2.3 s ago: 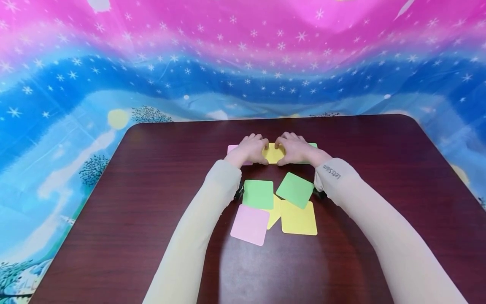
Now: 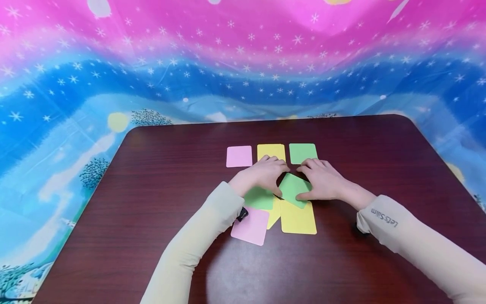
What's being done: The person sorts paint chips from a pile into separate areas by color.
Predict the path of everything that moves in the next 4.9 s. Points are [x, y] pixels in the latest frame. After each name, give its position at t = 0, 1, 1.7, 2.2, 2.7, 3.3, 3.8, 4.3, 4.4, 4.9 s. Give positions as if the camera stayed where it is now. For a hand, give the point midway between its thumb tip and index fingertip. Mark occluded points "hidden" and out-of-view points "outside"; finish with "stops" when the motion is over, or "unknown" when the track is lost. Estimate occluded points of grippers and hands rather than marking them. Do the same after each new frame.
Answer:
green paint chip: [295, 191] [297, 188] [299, 178] [301, 170] [304, 160] [304, 152] stops
left hand: [289, 184] [295, 186] [296, 176] [296, 170] [298, 164] [300, 157] stops
right hand: [300, 184] [302, 190] [308, 180] [310, 171] [312, 162] [313, 155] stops

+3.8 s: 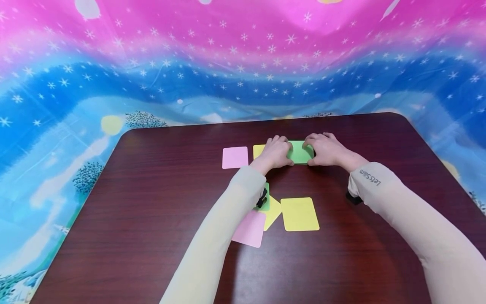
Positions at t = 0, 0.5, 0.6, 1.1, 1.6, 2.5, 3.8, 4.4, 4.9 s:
left hand: [296, 158] [296, 159] [296, 159] [294, 159] [293, 160] [290, 173] [291, 206] [292, 215] [292, 215]
right hand: [309, 155] [309, 157] [309, 157] [309, 156] [308, 157] [305, 172] [308, 207] [310, 212] [310, 212]

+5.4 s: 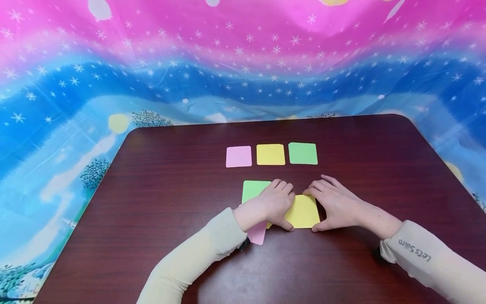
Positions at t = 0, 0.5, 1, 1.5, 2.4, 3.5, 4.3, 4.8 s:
yellow paint chip: [301, 211] [302, 202] [293, 191] [284, 182] [274, 169] [270, 156] stops
left hand: [295, 213] [294, 205] [287, 191] [279, 183] [270, 171] [266, 156] stops
right hand: [311, 213] [311, 203] [302, 191] [293, 183] [283, 170] [278, 156] stops

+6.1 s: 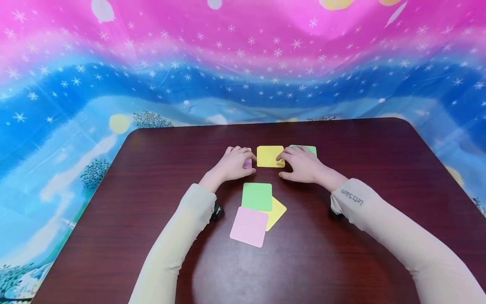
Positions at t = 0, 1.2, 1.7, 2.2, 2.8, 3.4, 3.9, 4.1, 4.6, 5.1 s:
pink paint chip: [249, 226] [249, 226] [249, 226] [249, 226] [250, 227] [250, 226] [250, 226] [250, 221] [251, 208] [250, 191]
left hand: [258, 165] [253, 189] [253, 201] [249, 222] [248, 226] [248, 226] [249, 226] [248, 223] [248, 208] [247, 190]
right hand: [281, 168] [272, 197] [265, 213] [261, 225] [261, 231] [261, 230] [260, 229] [261, 225] [260, 209] [258, 192]

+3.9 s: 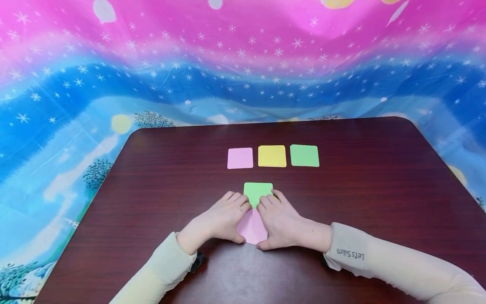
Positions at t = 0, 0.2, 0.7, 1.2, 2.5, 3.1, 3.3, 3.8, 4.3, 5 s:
pink paint chip: [251, 225] [251, 221] [252, 208] [251, 191] [242, 162] [240, 157] stops
left hand: [250, 225] [249, 223] [249, 207] [248, 190] [240, 163] [237, 162] [237, 162] [237, 163] [237, 165] [240, 171]
right hand: [261, 229] [262, 225] [261, 209] [259, 191] [249, 163] [247, 160] [247, 160] [247, 161] [247, 162] [253, 171]

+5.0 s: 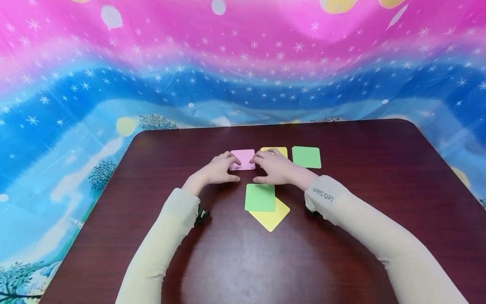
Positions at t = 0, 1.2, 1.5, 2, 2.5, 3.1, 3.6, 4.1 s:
green paint chip: [260, 198] [260, 197] [259, 197] [259, 197] [261, 200] [269, 193] [287, 182] [294, 175]
left hand: [242, 172] [256, 200] [257, 201] [256, 201] [256, 203] [264, 195] [280, 184] [289, 175]
right hand: [255, 172] [269, 199] [269, 199] [269, 199] [268, 201] [277, 194] [293, 185] [301, 177]

